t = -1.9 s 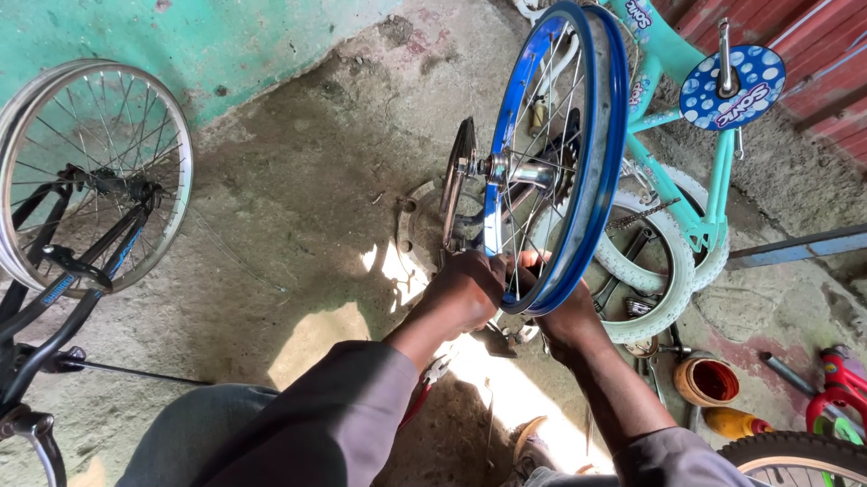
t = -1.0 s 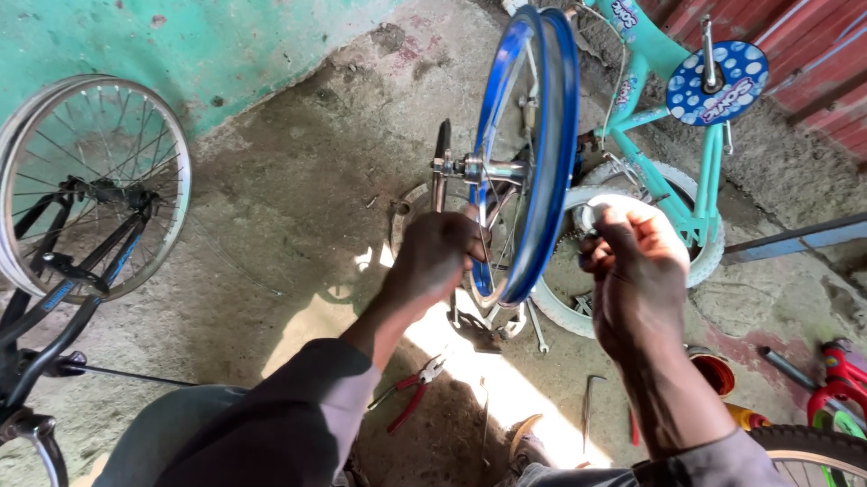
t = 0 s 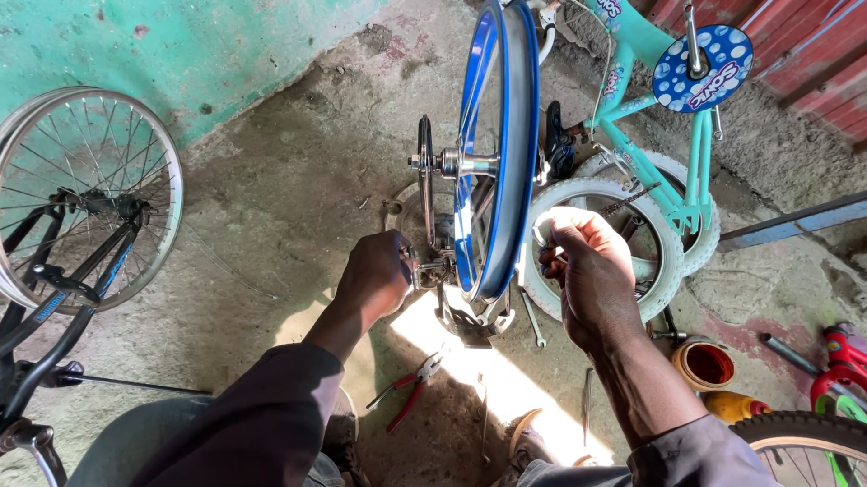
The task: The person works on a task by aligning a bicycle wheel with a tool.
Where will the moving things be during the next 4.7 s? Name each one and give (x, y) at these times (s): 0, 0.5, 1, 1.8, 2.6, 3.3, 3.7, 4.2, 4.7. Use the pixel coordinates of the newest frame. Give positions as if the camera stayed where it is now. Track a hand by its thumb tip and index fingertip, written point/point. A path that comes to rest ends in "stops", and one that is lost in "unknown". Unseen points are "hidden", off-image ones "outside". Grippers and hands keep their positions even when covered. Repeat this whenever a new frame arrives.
left hand: (410, 261)/(406, 254) (413, 260)/(410, 258) (427, 261)/(415, 263) (415, 177)/(480, 200) (443, 197)/(470, 199) (440, 195)/(460, 191) (447, 202)/(479, 183) (439, 208)/(470, 215) (441, 211)/(461, 236)
right hand: (550, 221)/(548, 221) (547, 223)/(545, 225) (546, 223)/(543, 228) (538, 226)/(538, 229) (535, 230)/(534, 232) stops

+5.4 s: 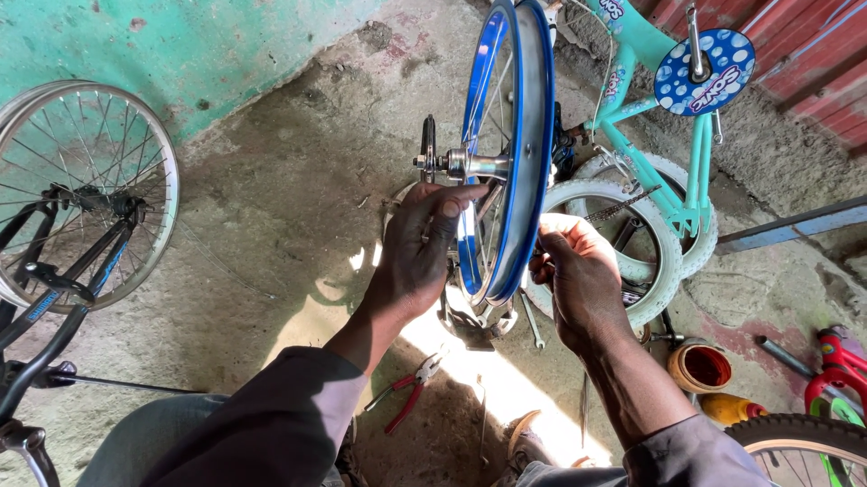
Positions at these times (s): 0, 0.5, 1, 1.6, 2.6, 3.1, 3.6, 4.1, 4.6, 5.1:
blue spoked bicycle wheel: (504, 154) (503, 154) (504, 155) (507, 155) (524, 154) (524, 152) (520, 153) (518, 153) (521, 155) (527, 156)
left hand: (446, 203)/(485, 185) (444, 201)/(485, 201) (450, 203)/(482, 210) (440, 209)/(456, 203) (475, 245)/(471, 249) (477, 251)/(469, 263) (458, 243)/(449, 258) (468, 263)/(464, 283) (461, 271)/(482, 300) (465, 272)/(490, 289)
right hand: (533, 233)/(531, 230) (532, 238)/(530, 232) (525, 240)/(526, 235) (519, 241)/(524, 252) (490, 256)/(486, 251) (491, 265)/(491, 254) (476, 261)/(474, 250) (481, 267)/(482, 258) (487, 261)/(489, 256) (477, 269)/(481, 261)

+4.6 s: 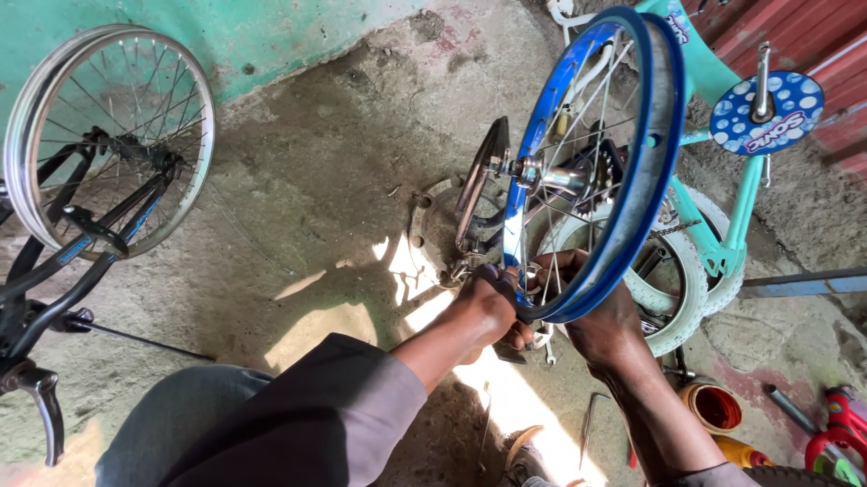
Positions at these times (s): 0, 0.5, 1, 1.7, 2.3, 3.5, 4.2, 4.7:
blue spoked bicycle wheel: (592, 166) (598, 168) (594, 169) (585, 167) (586, 168) (566, 164) stops
small round metal spoke wrench: (532, 276) (537, 278) (532, 277) (533, 267) (530, 268) hidden (578, 263) (580, 267)
left hand: (505, 274)/(521, 306) (510, 276)/(532, 297) (514, 267)/(524, 288) (511, 281)/(528, 284) (517, 279)/(533, 291) (505, 224)/(524, 225) (474, 189)/(496, 220) (495, 202)/(509, 216)
right hand: (543, 268)/(543, 264) (529, 275)/(531, 268) (532, 274)/(540, 262) (518, 281)/(529, 244) (522, 278)/(532, 257) (588, 247)/(585, 247) (591, 244)/(588, 242) (592, 253)/(582, 247)

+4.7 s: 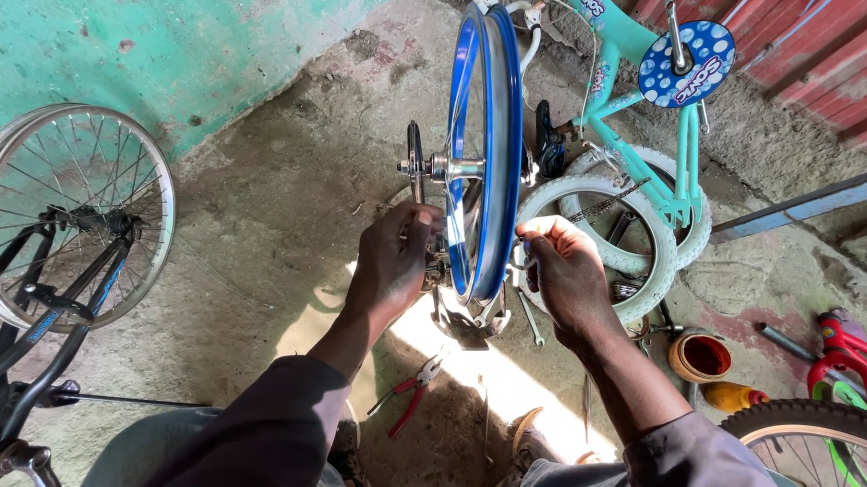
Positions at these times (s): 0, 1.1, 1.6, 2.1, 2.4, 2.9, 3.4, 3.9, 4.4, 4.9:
small round metal spoke wrench: (519, 254) hidden hidden (533, 281) (532, 277) (530, 277) stops
left hand: (421, 209)/(442, 218) (403, 258)/(401, 274) (414, 225)/(428, 226) (416, 198)/(455, 204) (411, 198)/(447, 187) (418, 211)/(464, 189) (431, 215)/(460, 163) (428, 216)/(453, 225) (430, 212)/(453, 205) (416, 200)/(450, 195)
right hand: (526, 239)/(517, 234) (475, 316)/(500, 300) (484, 315)/(494, 307) (511, 299)/(513, 288) (507, 294)/(515, 284) (511, 293)/(514, 284) stops

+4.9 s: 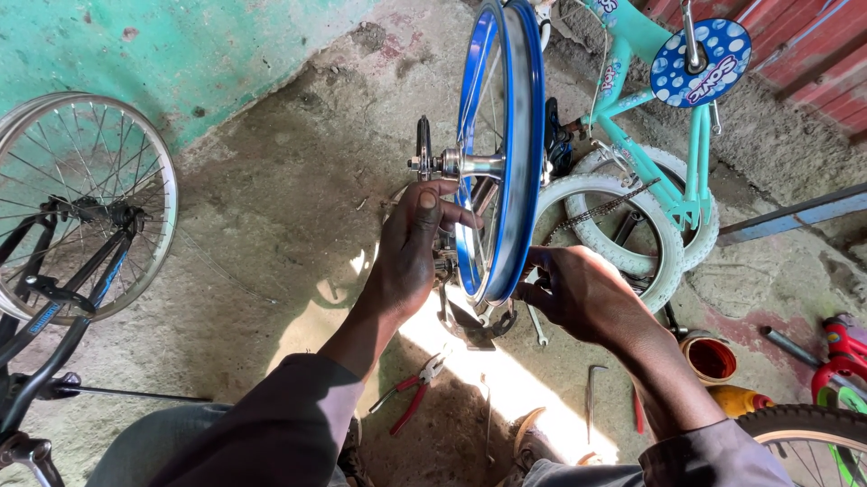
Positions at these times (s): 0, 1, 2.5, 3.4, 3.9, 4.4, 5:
left hand: (425, 192)/(459, 188) (447, 210)/(458, 201) (423, 198)/(465, 146) (442, 203)/(456, 209) (440, 197)/(461, 204) (425, 198)/(459, 166) (437, 201)/(465, 199)

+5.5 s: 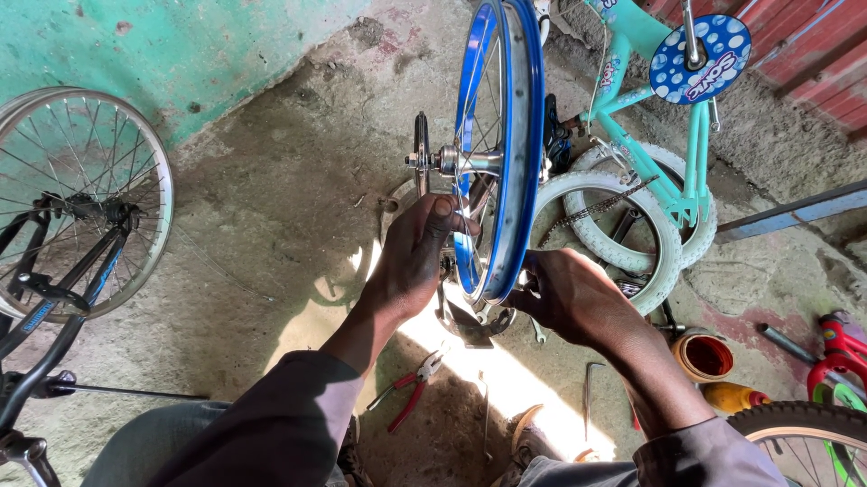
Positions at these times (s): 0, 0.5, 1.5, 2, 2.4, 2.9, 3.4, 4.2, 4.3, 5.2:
blue spoked bicycle wheel: (497, 152) (499, 152) (499, 153) (499, 153) (500, 152) (499, 153) (506, 153) (516, 150) stops
left hand: (439, 199)/(466, 208) (466, 232)/(455, 211) (443, 204)/(456, 199) (443, 212)/(460, 210) (467, 215)/(470, 228) (452, 224)/(471, 234) (458, 240)/(463, 229) (472, 252)/(473, 244) (472, 254)/(475, 246) (470, 258)/(474, 258)
right hand: (504, 299)/(521, 289) (496, 297)/(522, 292) (502, 296)/(527, 291) (506, 297)/(525, 293) (503, 296)/(525, 291) (504, 295)/(526, 292) (510, 271)/(507, 279) (470, 265)/(472, 245) (488, 257)/(498, 242) (471, 268)/(481, 251)

